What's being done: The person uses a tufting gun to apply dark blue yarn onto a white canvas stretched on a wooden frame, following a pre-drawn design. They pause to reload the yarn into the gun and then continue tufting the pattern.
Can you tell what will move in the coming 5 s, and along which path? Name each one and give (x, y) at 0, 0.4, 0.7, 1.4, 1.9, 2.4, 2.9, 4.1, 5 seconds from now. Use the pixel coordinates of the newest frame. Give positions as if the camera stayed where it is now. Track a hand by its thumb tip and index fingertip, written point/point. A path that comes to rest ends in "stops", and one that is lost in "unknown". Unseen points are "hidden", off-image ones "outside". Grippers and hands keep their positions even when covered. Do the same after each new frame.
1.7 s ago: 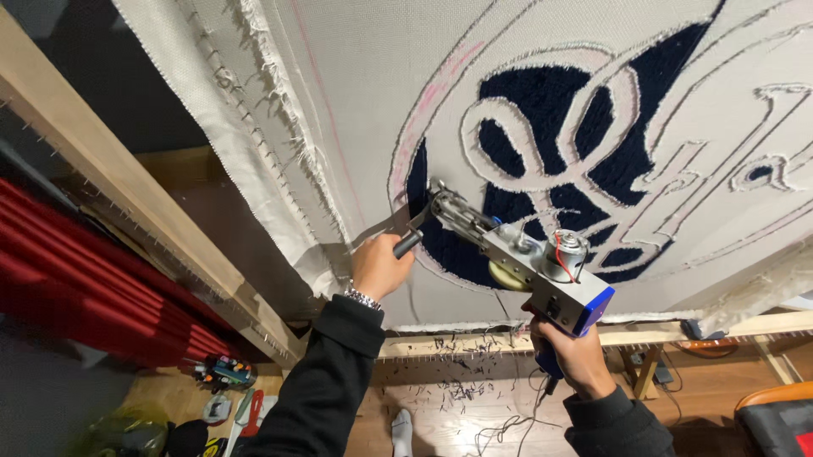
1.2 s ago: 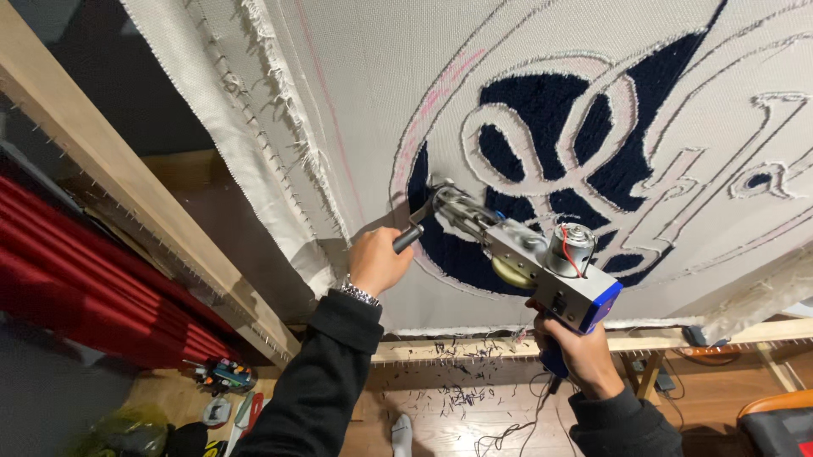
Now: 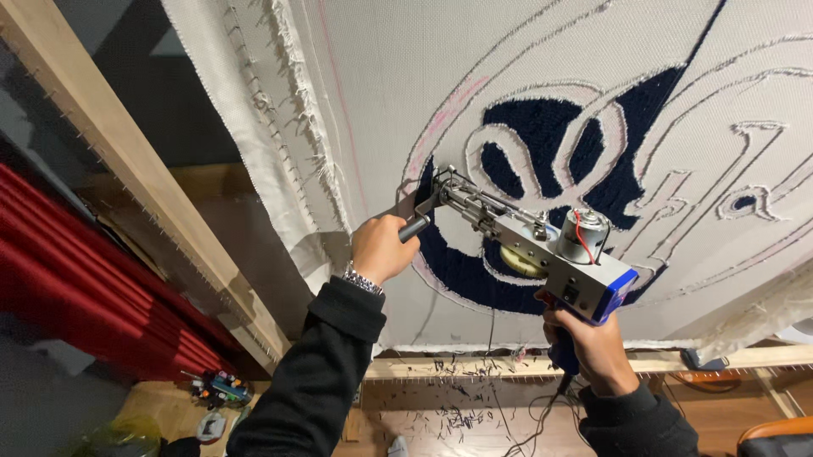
silver and blue tufting gun: (544, 246) (540, 252) (539, 249) (545, 240) (551, 232) (559, 241) (591, 261) (568, 316) (543, 314)
dark blue yarn strand: (492, 328) (492, 328) (492, 328) hidden hidden hidden (482, 308) (461, 346) (464, 342)
left hand: (411, 245)/(400, 257) (411, 246)/(400, 258) (408, 245)/(401, 256) (407, 235)/(399, 245) (410, 225)/(399, 236) (435, 235)/(417, 250) (496, 260)/(507, 264) (479, 328)/(471, 332) (471, 322)/(469, 312)
right hand: (548, 316)/(538, 303) (544, 319)/(535, 294) (538, 323)/(534, 314) (541, 313)/(545, 313) (540, 306)/(548, 308) (555, 313)/(561, 303) (598, 346)/(597, 330) (578, 392)/(579, 385) (555, 387)/(553, 382)

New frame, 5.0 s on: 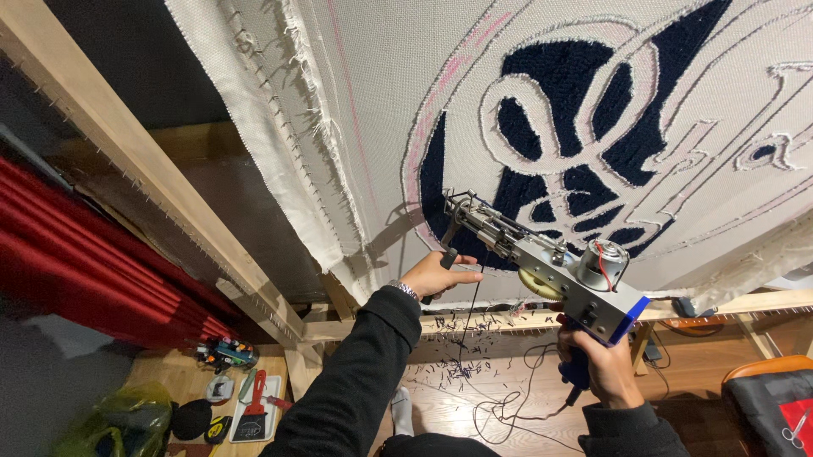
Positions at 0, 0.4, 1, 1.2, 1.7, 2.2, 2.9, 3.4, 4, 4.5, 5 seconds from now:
silver and blue tufting gun: (555, 269) (549, 260) (532, 248) (535, 248) (540, 242) (545, 236) (549, 223) (550, 209) (553, 197) (561, 186) (571, 173)
dark blue yarn strand: (474, 300) (467, 296) (509, 282) (509, 282) (509, 282) (509, 282) (509, 282) (509, 282) (509, 282) hidden hidden
left hand: (481, 280)/(478, 269) (476, 270)/(472, 263) (430, 246)/(418, 257) (429, 246)/(418, 258) (427, 239)/(416, 253) (428, 232)/(415, 246) (426, 219)/(413, 234) (421, 207)/(409, 219) (416, 203)/(404, 208) (415, 191)/(400, 196) (416, 178)/(403, 187)
right hand: (565, 340)/(563, 335) (556, 330)/(559, 327) (537, 307)/(532, 301) (537, 308)/(534, 308) (543, 308)/(536, 298) (551, 303)/(548, 287) (551, 294)/(545, 277) (549, 279)/(547, 273) (557, 273)/(547, 263) (564, 265)/(553, 253) (566, 256)/(559, 241)

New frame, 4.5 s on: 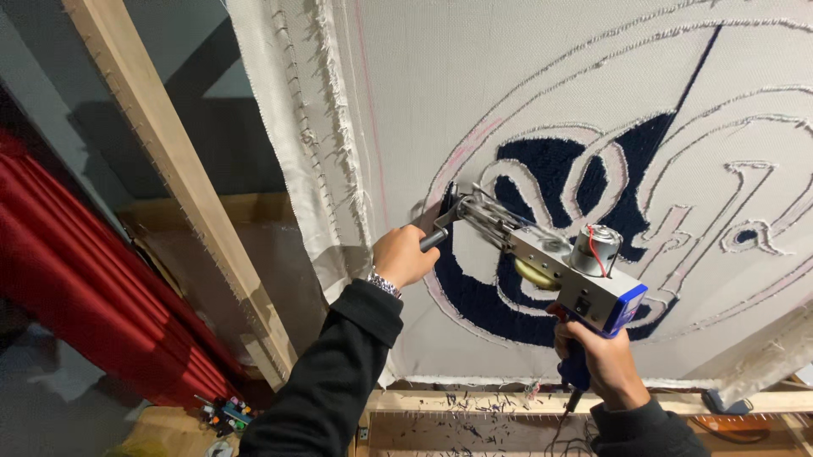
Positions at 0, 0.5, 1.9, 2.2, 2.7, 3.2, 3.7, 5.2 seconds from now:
silver and blue tufting gun: (554, 258) (561, 247) (625, 300) (632, 319) (612, 327) (598, 325) (598, 327) (559, 330)
dark blue yarn strand: hidden hidden (534, 347) (522, 365) (499, 375) (498, 378) (493, 378) (483, 365)
left hand: (428, 258)/(414, 260) (429, 246)/(417, 253) (530, 304)/(543, 299) (528, 325)/(535, 324) (514, 359)/(515, 358) (514, 356)/(514, 359) (506, 366)/(500, 365) (489, 329)/(479, 337)
right hand: (561, 330)/(551, 319) (561, 321)/(555, 307) (634, 387)/(632, 361) (650, 407)/(639, 372) (634, 415)/(608, 373) (622, 412)/(595, 374) (623, 411)/(596, 374) (577, 401)/(563, 380)

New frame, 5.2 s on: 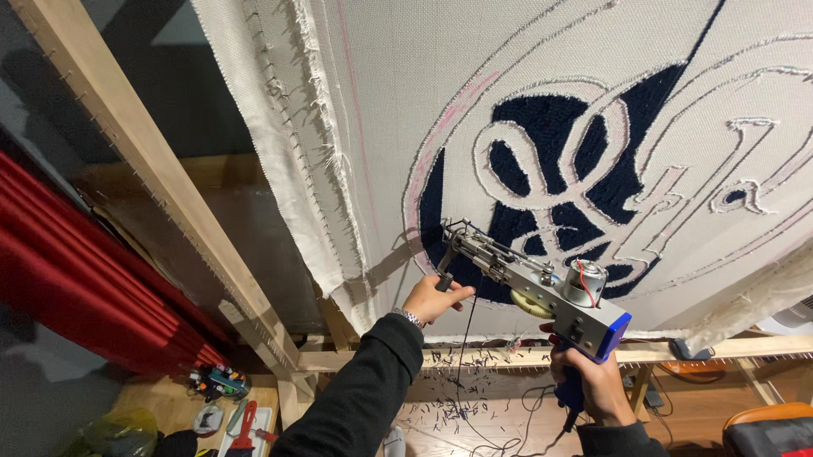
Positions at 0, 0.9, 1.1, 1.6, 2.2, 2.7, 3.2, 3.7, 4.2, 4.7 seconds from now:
silver and blue tufting gun: (544, 292) (516, 272) (518, 273) (525, 271) (528, 263) (535, 252) (541, 251) (549, 232) (553, 220) (560, 215)
dark blue yarn strand: (467, 328) (459, 309) (459, 309) (459, 309) (459, 309) (459, 309) (459, 309) hidden hidden hidden
left hand: (474, 293)/(463, 301) (432, 267)/(416, 281) (427, 268)/(414, 278) (426, 266)/(416, 279) (425, 258)/(419, 269) (424, 251)/(412, 263) (425, 242)/(413, 255) (424, 232)/(413, 244) (425, 220)/(410, 234) (424, 211)/(412, 226)
right hand: (558, 360)/(546, 340) (523, 335)/(524, 315) (524, 337)/(521, 330) (531, 335)/(522, 325) (537, 329)/(531, 319) (543, 322)/(535, 306) (545, 318)/(536, 303) (550, 306)/(540, 291) (553, 297)/(547, 282) (557, 291)/(550, 274)

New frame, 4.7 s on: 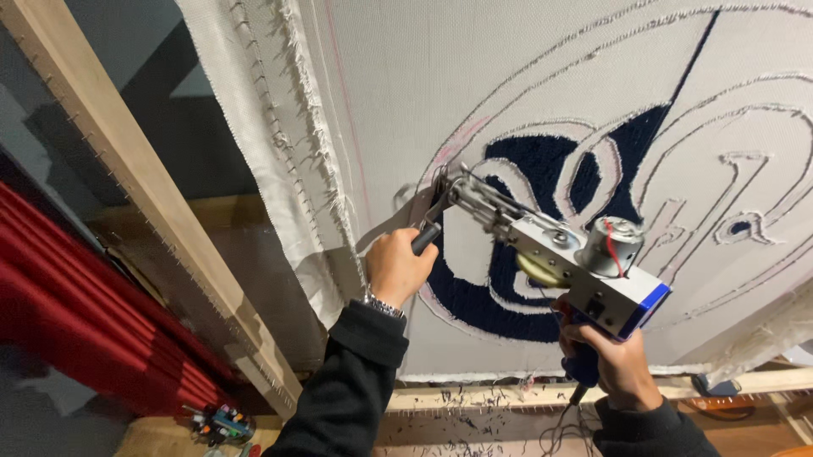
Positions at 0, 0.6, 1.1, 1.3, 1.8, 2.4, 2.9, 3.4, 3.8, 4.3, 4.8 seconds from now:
silver and blue tufting gun: (563, 255) (583, 286) (636, 324) (628, 335) (576, 350) (552, 335) (546, 327) (528, 315) (520, 317) (521, 328) (526, 324)
dark blue yarn strand: hidden (560, 349) (559, 360) (548, 370) (516, 362) stops
left hand: (427, 252)/(416, 267) (526, 276)/(494, 259) (549, 301)/(543, 299) (544, 321)/(541, 321) (517, 348)/(497, 334) (492, 342)/(472, 331) (488, 338)/(476, 334) (443, 314)/(434, 328) (424, 306)/(418, 318) stops
right hand: (565, 333)/(557, 315) (595, 370)/(589, 352) (654, 418)/(623, 371) (645, 426)/(618, 384) (594, 438)/(589, 420) (578, 408)/(579, 410) (570, 400)/(571, 398) (549, 388)/(551, 373) (531, 386)/(532, 376) (533, 403)/(541, 401) (536, 400)/(542, 404)

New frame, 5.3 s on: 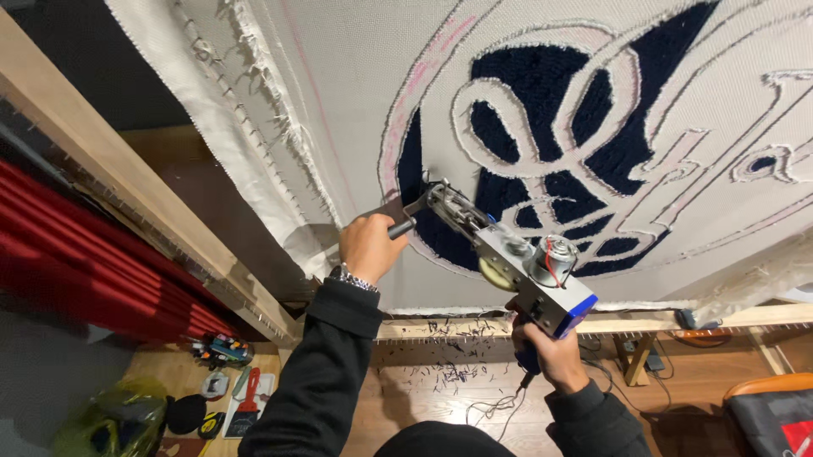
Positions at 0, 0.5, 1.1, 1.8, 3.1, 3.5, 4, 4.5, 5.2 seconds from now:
silver and blue tufting gun: (516, 259) (516, 257) (539, 273) (506, 273) (523, 255) (524, 255) (528, 246) (531, 242) (517, 254)
dark blue yarn strand: (495, 304) (495, 304) (464, 293) (467, 284) stops
left hand: (403, 240)/(392, 254) (408, 244)/(398, 256) (475, 257)/(477, 255) (408, 248)/(397, 263) (408, 238)/(394, 253) (405, 239)/(390, 253) (408, 235)/(399, 247) (409, 235)/(401, 246) (400, 234)/(383, 243)
right hand: (521, 332)/(518, 323) (525, 334)/(523, 313) (547, 352)/(550, 351) (511, 355)/(521, 343) (528, 330)/(539, 311) (536, 332)/(548, 322) (541, 325)/(548, 311) (546, 319)/(547, 305) (528, 332)/(531, 322)

